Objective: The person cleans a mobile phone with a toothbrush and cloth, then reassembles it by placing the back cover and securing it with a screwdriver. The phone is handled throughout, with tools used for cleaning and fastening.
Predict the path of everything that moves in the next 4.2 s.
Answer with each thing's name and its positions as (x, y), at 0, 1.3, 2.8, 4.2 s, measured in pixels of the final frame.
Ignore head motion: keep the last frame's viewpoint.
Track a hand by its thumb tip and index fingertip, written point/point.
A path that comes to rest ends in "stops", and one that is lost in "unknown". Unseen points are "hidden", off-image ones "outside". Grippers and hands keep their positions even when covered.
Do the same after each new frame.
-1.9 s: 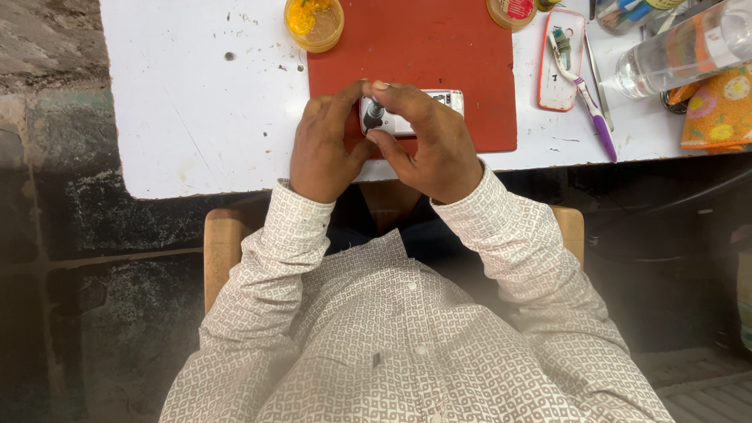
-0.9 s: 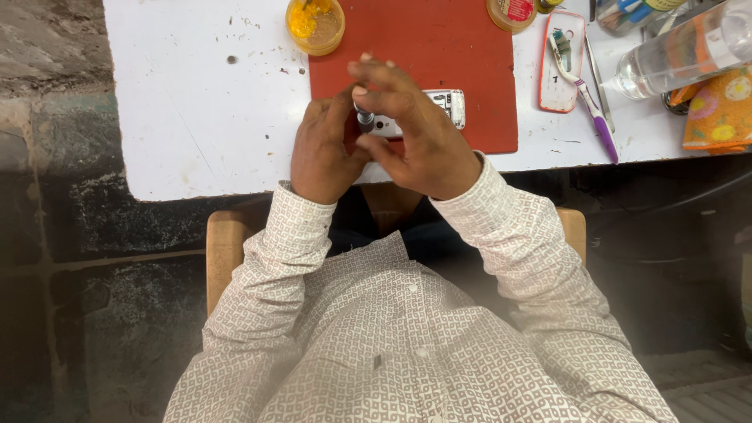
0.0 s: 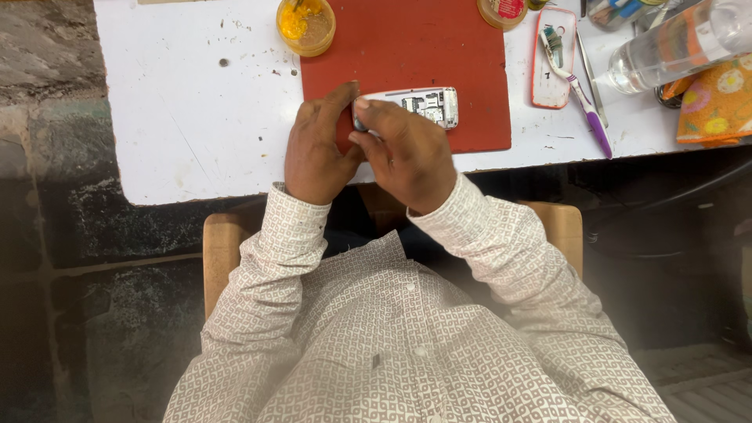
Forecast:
grey precision screwdriver: (360, 119) (480, 66) (464, 96) (446, 98)
left hand: (364, 142)/(352, 84) (388, 130)/(376, 95) (395, 121)/(390, 115) (389, 121)/(385, 115)
right hand: (353, 134)/(363, 102) (461, 77)/(543, 44) (442, 108)/(527, 71) (430, 115)/(496, 73)

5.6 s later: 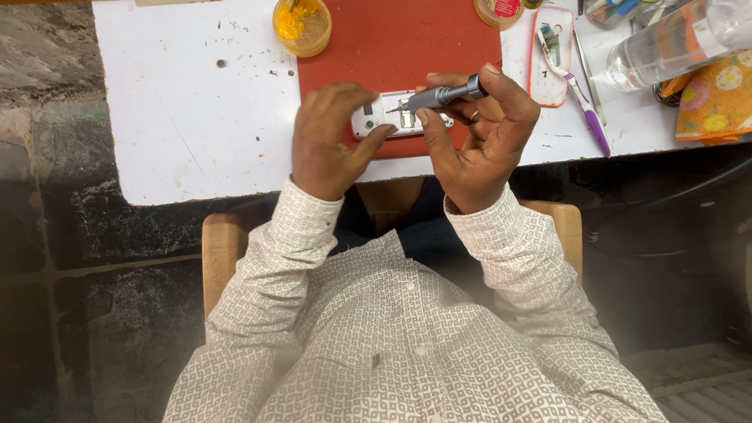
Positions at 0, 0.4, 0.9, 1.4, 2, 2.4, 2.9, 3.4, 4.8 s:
grey precision screwdriver: (439, 96) (408, 88) (384, 85) (366, 76) (357, 71) (355, 71) (360, 77) (352, 68) (599, 82)
left hand: (390, 129)/(370, 97) (380, 150)/(356, 98) (381, 149)/(359, 97) (381, 147)/(356, 97) (381, 147)/(357, 100) (378, 140)/(356, 109) (377, 141)/(355, 108) (378, 140)/(355, 101) (367, 153)/(342, 103)
right hand: (423, 111)/(482, 75) (398, 103)/(445, 59) (375, 99)/(404, 61) (368, 92)/(377, 40) (353, 83)/(352, 36) (345, 89)/(346, 43) (346, 86)/(351, 42) (350, 81)/(351, 33) (577, 80)/(652, 84)

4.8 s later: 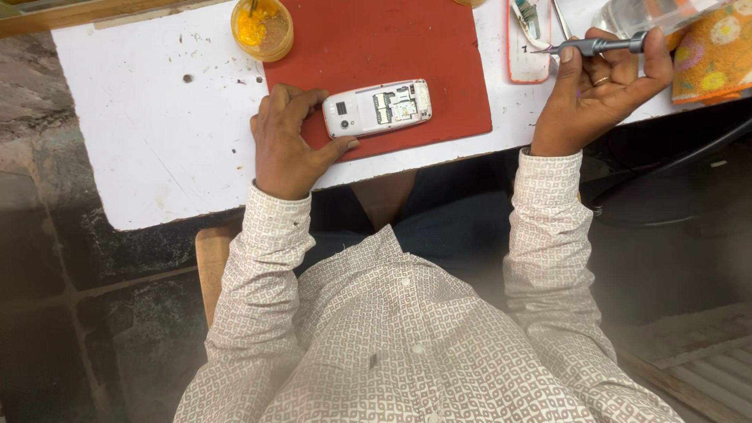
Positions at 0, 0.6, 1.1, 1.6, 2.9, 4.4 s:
grey precision screwdriver: (591, 47) (585, 42) (501, 36) (451, 37) (446, 36) (453, 56)
left hand: (357, 148)/(325, 100) (359, 151)/(322, 87) (347, 101)/(327, 74) (394, 78)/(385, 66) (385, 70)/(370, 68) (397, 85)/(382, 82)
right hand: (568, 48)/(647, 44) (563, 42)/(644, 35) (489, 35)/(562, 3) (443, 42)/outside (431, 43)/(502, 8) (431, 64)/(511, 34)

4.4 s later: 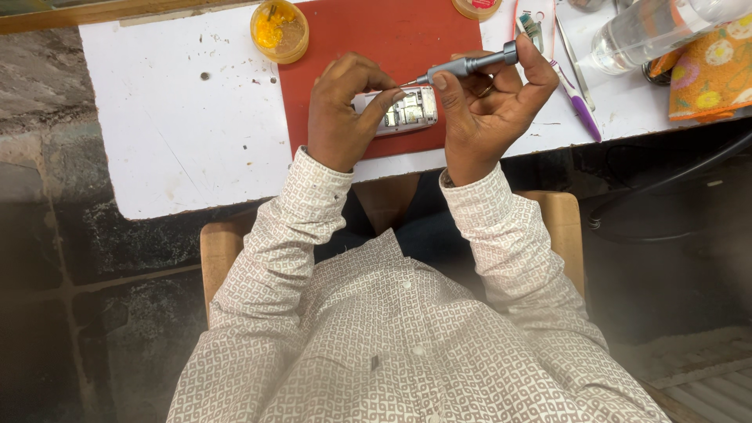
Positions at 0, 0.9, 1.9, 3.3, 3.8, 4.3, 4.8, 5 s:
grey precision screwdriver: (459, 67) (451, 76) (430, 118) (413, 119) (417, 121) (421, 127) (408, 120) (411, 128)
left hand: (404, 93)/(389, 90) (401, 104)/(390, 97) (366, 149)/(354, 92) (368, 149)/(359, 102) stops
right hand: (437, 74)/(516, 49) (434, 91)/(503, 49) (421, 132)/(454, 94) (407, 137)/(424, 111) (402, 142)/(428, 115) (398, 133)/(430, 107) (403, 134)/(420, 111) (406, 131)/(428, 111)

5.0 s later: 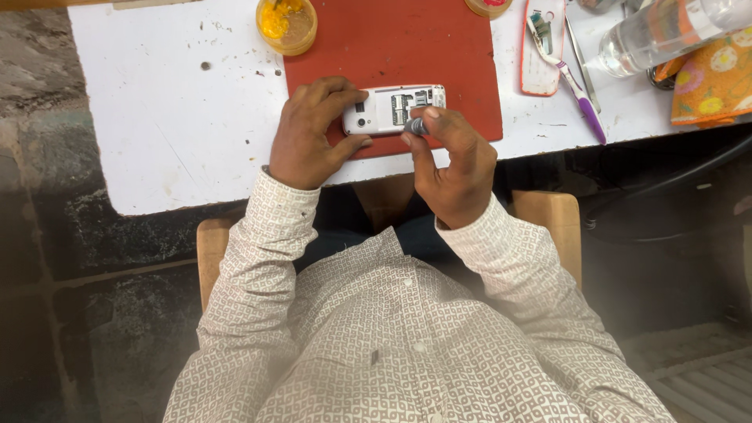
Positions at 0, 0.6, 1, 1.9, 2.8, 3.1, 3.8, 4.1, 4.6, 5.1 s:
grey precision screwdriver: (416, 126) (417, 120) (424, 55) (451, 106) (474, 112) (484, 76) (427, 60) (422, 57) (417, 56) (414, 55)
left hand: (367, 145)/(361, 95) (367, 144)/(360, 95) (369, 144)/(361, 96) (383, 109)/(383, 104) (384, 104)/(405, 100) (380, 112)/(381, 101) (372, 143)/(355, 87) stops
right hand: (409, 129)/(435, 109) (412, 128)/(433, 103) (414, 66)/(458, 25) (431, 120)/(505, 87) (450, 119)/(539, 110) (462, 92)/(544, 63) (417, 71)/(451, 30) (412, 72)/(443, 25) (417, 70)/(437, 21) (407, 70)/(429, 23)

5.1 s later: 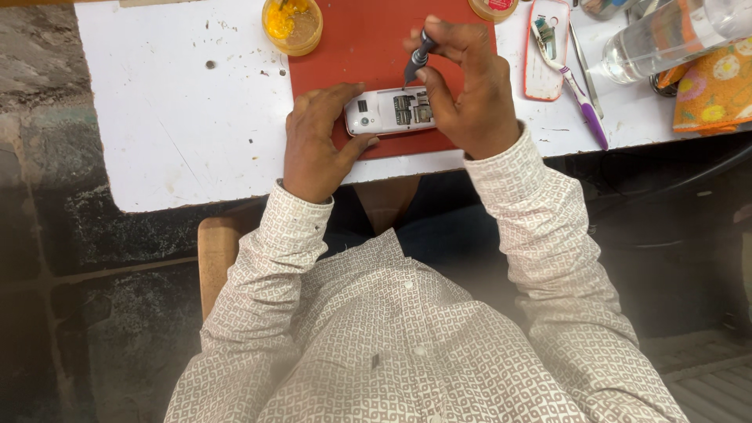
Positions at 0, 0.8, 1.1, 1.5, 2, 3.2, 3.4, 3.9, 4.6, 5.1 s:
white mobile phone body: (396, 110) (396, 111) (396, 110) (394, 110) (393, 109) (391, 108) (389, 109) (386, 126) (390, 117) (388, 107)
grey precision screwdriver: (418, 58) (413, 61) (409, 63) (410, 66) (624, 60) (598, 61) stops
orange phone back cover with white inside: (546, 51) (546, 51) (546, 51) (546, 51) (546, 51) (554, 36) (559, 36) (396, 106) (392, 102) (390, 97)
left hand: (376, 144)/(359, 88) (375, 142)/(359, 90) (374, 144)/(360, 90) (375, 141)/(359, 88) (370, 141)/(355, 87) (368, 144)/(350, 85) (367, 145)/(350, 84) (370, 146)/(354, 80) (364, 129)/(357, 82) (365, 120)/(357, 85)
right hand: (411, 72)/(434, 26) (406, 76)/(425, 27) (406, 83)/(423, 41) (402, 76)/(420, 41) (583, 47)/(625, 45) (569, 69)/(568, 71) (593, 49)/(585, 52) (432, 78)/(428, 75) (418, 123)/(409, 83) (422, 106)/(415, 80)

